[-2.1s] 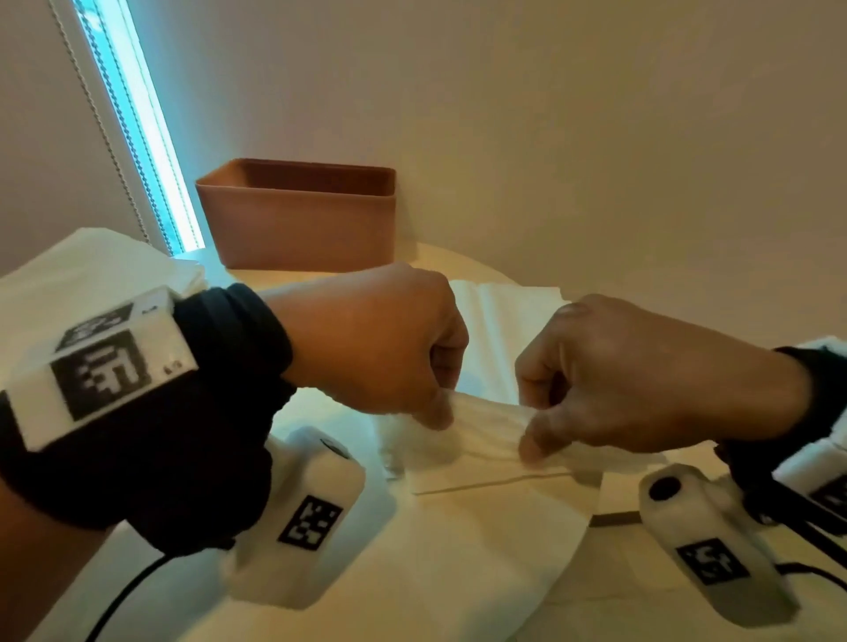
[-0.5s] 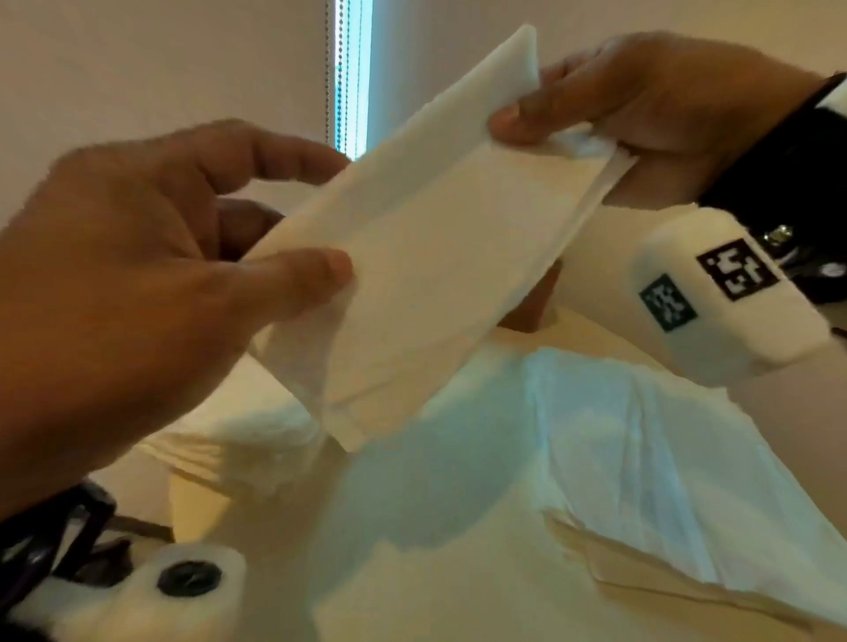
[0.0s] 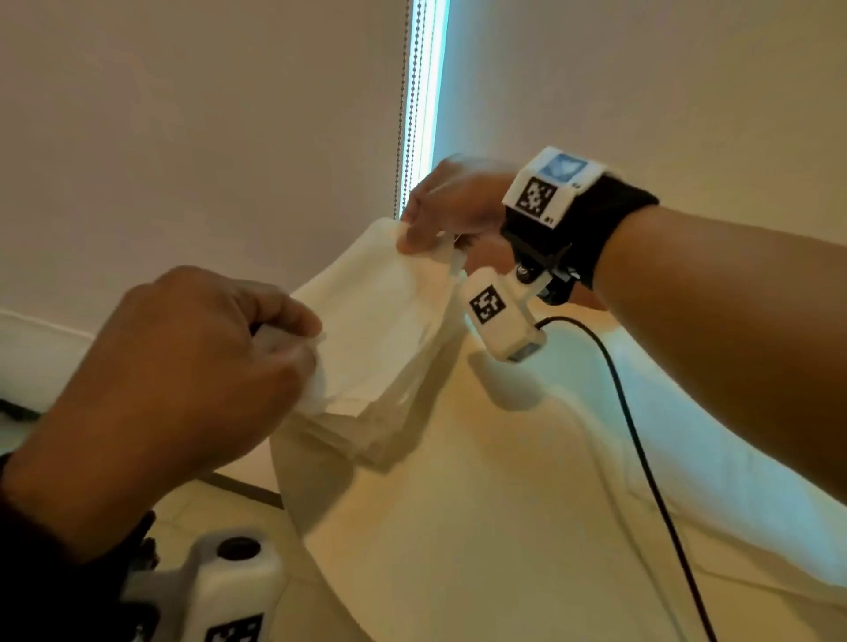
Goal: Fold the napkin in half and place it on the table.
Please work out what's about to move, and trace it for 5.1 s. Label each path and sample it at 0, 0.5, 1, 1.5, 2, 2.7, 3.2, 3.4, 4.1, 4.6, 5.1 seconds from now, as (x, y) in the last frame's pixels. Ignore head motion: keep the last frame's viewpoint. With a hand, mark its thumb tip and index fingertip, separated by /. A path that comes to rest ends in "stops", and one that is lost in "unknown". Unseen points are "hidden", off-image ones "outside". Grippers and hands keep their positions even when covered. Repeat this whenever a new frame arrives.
white paper napkin: (371, 318) (372, 327) (414, 304) (465, 275) (465, 275) (465, 275) (465, 275) (465, 275) hidden hidden hidden
white paper napkin: (721, 463) (721, 463) (721, 463) (830, 457) outside outside (634, 248) (502, 147) (346, 324) (423, 286) (423, 286)
left hand: (319, 343)/(334, 348) (330, 377)/(339, 366) (762, 499)/(769, 415) (754, 472)/(736, 495) (792, 372)/(816, 354) outside/(816, 147) (693, 233)/(657, 208) (424, 213)/(420, 134) (300, 342)/(314, 353) (418, 302)/(425, 269) (781, 540)/(812, 466)
right hand: (400, 248)/(402, 239) (403, 273)/(434, 257) (752, 331)/(778, 333) (823, 524)/(774, 517) outside outside (671, 87)/(621, 81) (564, 36)/(527, 49) (391, 272)/(407, 265) (472, 239)/(494, 246) outside/(819, 459)

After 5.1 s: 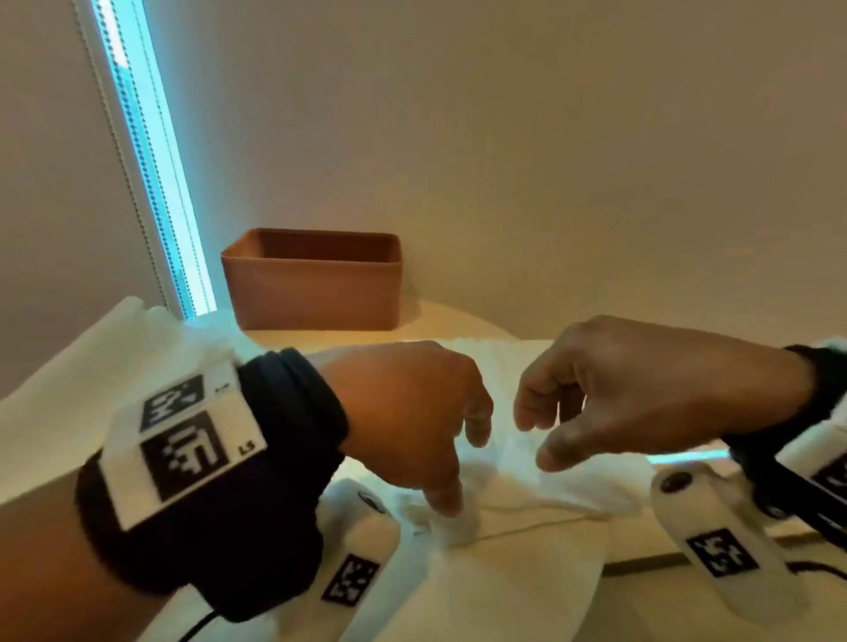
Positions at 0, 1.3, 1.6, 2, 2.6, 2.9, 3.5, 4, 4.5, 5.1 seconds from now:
white paper napkin: (510, 430) (438, 312) (395, 286) (228, 361) outside (75, 432) (50, 392) stops
white paper napkin: hidden (465, 431) (465, 431) (465, 431) (465, 431) (465, 431) (465, 431) (465, 431) (490, 428) (478, 376)
left hand: (478, 501)/(504, 427) (347, 238)/(320, 124) (398, 206)/(340, 167) (280, 271)/(261, 254) outside outside outside (453, 501)/(470, 444) (455, 450)/(449, 460) (456, 303)/(447, 290)
right hand: (519, 460)/(501, 422) (429, 253)/(377, 193) (332, 99)/outside (270, 209)/(218, 180) (86, 195)/(85, 182) (136, 331)/(158, 330) (186, 280)/(226, 288) (484, 475)/(481, 446) (504, 472)/(507, 479) (481, 344)/(496, 355)

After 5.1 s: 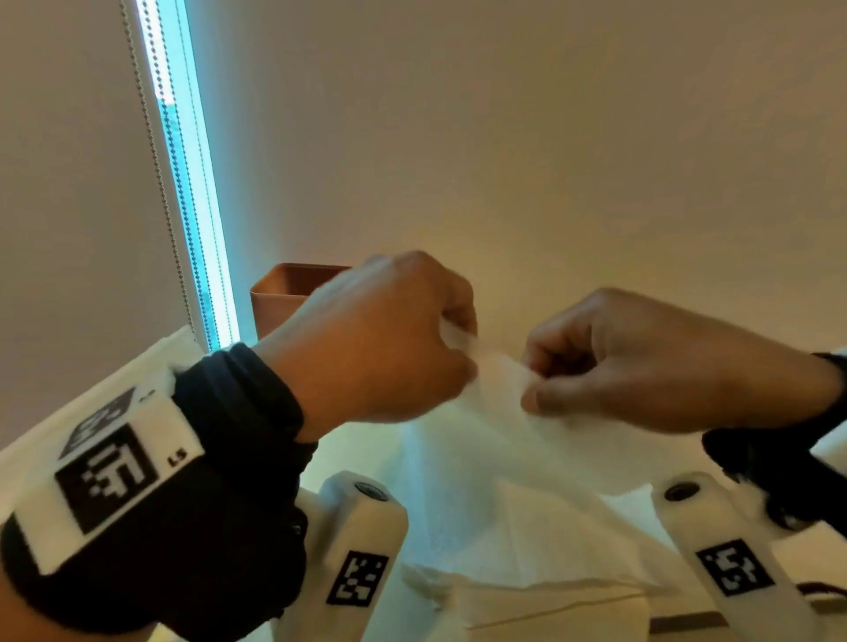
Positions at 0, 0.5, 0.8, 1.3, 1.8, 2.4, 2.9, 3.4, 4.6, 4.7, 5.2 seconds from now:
white paper napkin: (510, 430) (535, 308) (426, 395) (175, 304) (45, 428) (123, 449) (123, 449) (123, 449) (123, 449) (123, 449) hidden
white paper napkin: hidden (442, 501) (442, 501) (442, 501) (442, 501) (442, 501) (442, 501) (545, 496) (482, 316) (442, 331) (162, 365)
left hand: (488, 355)/(480, 342) (511, 307)/(482, 287) (427, 301)/(447, 319) (49, 387)/(51, 326) outside (21, 510)/(9, 486) (493, 538)/(492, 486) (511, 503)/(504, 516) (477, 292)/(469, 280) (458, 293)/(452, 296) (143, 402)/(67, 256)
right hand: (513, 397)/(529, 410) (492, 207)/(484, 238) (421, 184)/(365, 140) (250, 146)/(228, 157) (148, 313)/(155, 300) (228, 351)/(241, 352) (482, 437)/(483, 437) (534, 562)/(524, 537) (480, 223)/(458, 247) (458, 199)/(445, 201) (302, 195)/(272, 201)

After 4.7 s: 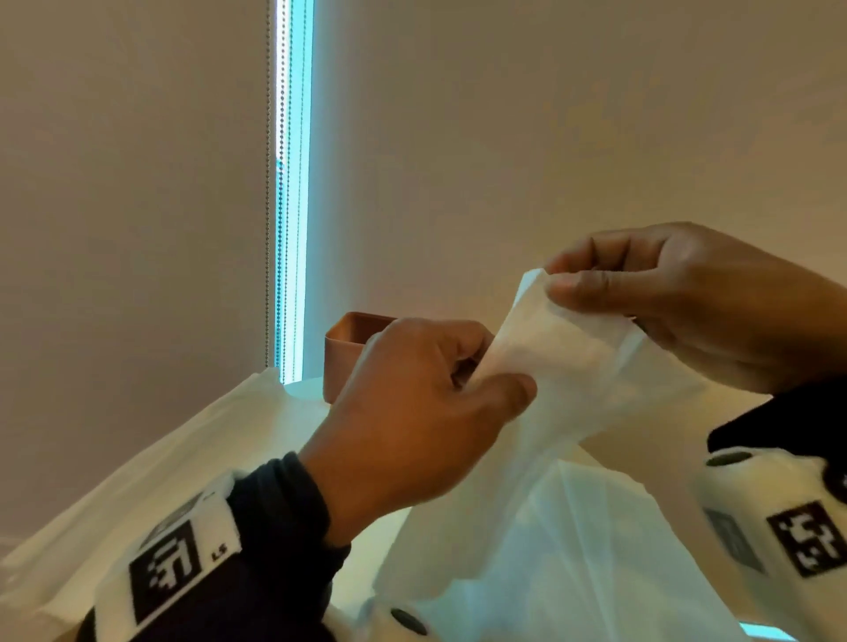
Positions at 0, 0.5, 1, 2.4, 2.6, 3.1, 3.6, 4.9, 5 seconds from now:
white paper napkin: (536, 417) (347, 428) (204, 465) (265, 459) (265, 459) (265, 459) (265, 459) hidden hidden
white paper napkin: (602, 563) (602, 563) (602, 563) (589, 561) (581, 563) (568, 578) (599, 453) (407, 450) (361, 441)
left hand: (540, 377)/(531, 377) (307, 449)/(290, 341) (141, 517)/(138, 504) outside/(566, 605) (559, 591)/(536, 595) (579, 618)/(548, 580) (579, 435)/(570, 387) (337, 481)/(290, 394) (245, 471)/(247, 408)
right hand: (550, 301)/(532, 295) (422, 287)/(395, 288) (271, 371)/(277, 367) outside/(561, 595) (588, 630)/(552, 591) (567, 641)/(580, 615) (615, 434)/(607, 427) (443, 311)/(415, 324) (387, 314)/(374, 316)

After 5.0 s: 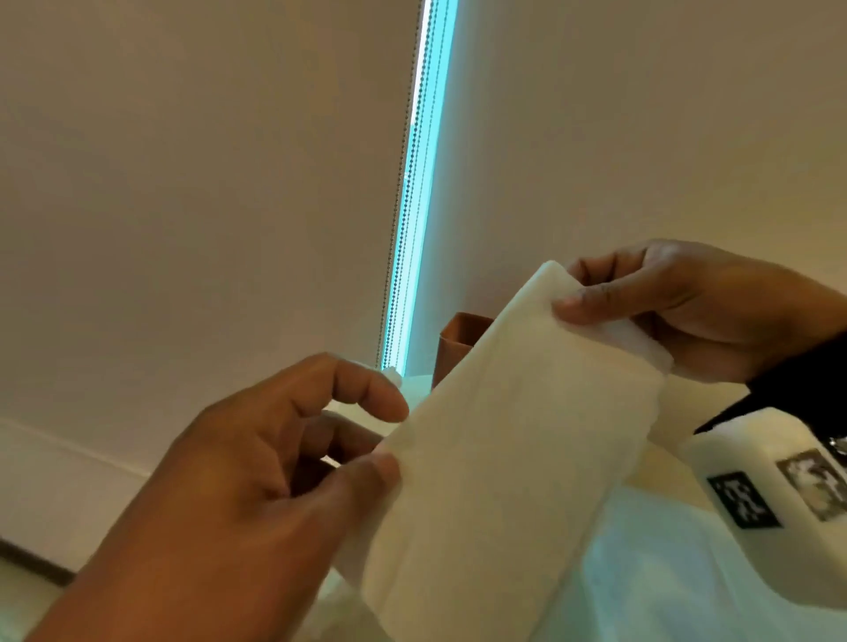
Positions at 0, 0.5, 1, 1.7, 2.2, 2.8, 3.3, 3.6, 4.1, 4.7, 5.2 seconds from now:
white paper napkin: (510, 457) (370, 459) (330, 476) (347, 447) (347, 447) (347, 447) (347, 447) (347, 447) hidden hidden hidden
white paper napkin: (675, 582) (675, 582) (675, 582) (675, 582) outside outside outside outside (512, 388) (332, 463) (332, 489)
left hand: (424, 477)/(426, 409) (279, 467)/(281, 437) (286, 516)/(274, 467) outside outside (729, 554)/(743, 535) outside/(801, 395) (792, 440)/(750, 397) (499, 480)/(493, 352) (302, 481)/(306, 365) (298, 545)/(292, 429)
right hand: (555, 321)/(527, 321) (403, 371)/(402, 362) (385, 397)/(408, 398) outside/(782, 641) outside (818, 629)/outside (811, 370)/(763, 293) outside/(772, 142) (554, 301)/(520, 293) (392, 390)/(394, 380) (380, 423)/(405, 404)

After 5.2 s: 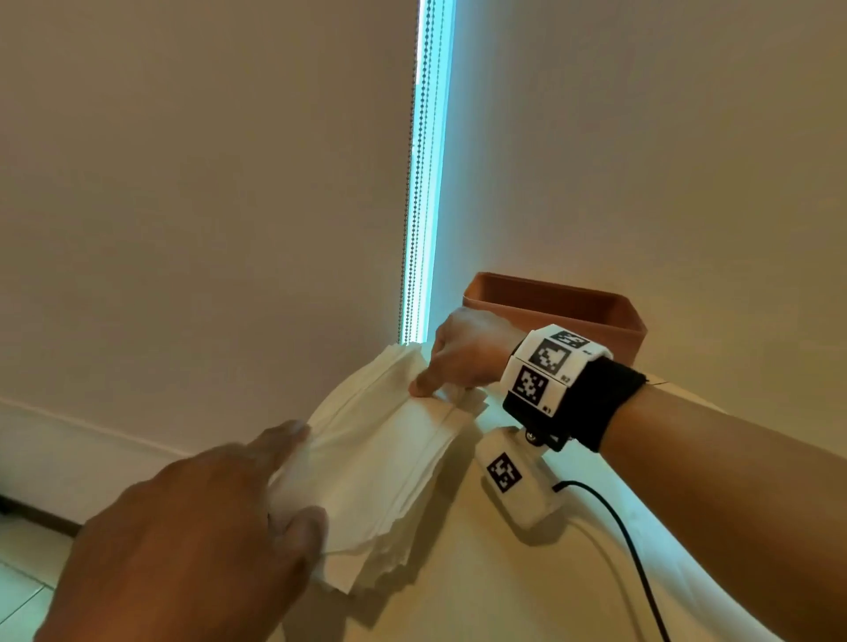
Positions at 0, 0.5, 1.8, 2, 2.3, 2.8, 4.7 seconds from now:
white paper napkin: (371, 450) (413, 406) (413, 406) (413, 406) (413, 406) (413, 406) hidden
white paper napkin: (708, 582) (708, 582) (788, 618) (802, 500) outside (779, 444) (431, 398)
left hand: (345, 503)/(325, 394) outside (800, 553)/(807, 546) (785, 412)/(831, 352) outside outside/(821, 365) outside/(823, 622)
right hand: (409, 386)/(432, 366) (750, 439)/(759, 430) (844, 600)/outside outside outside outside/(710, 197) (840, 613)/(799, 559)

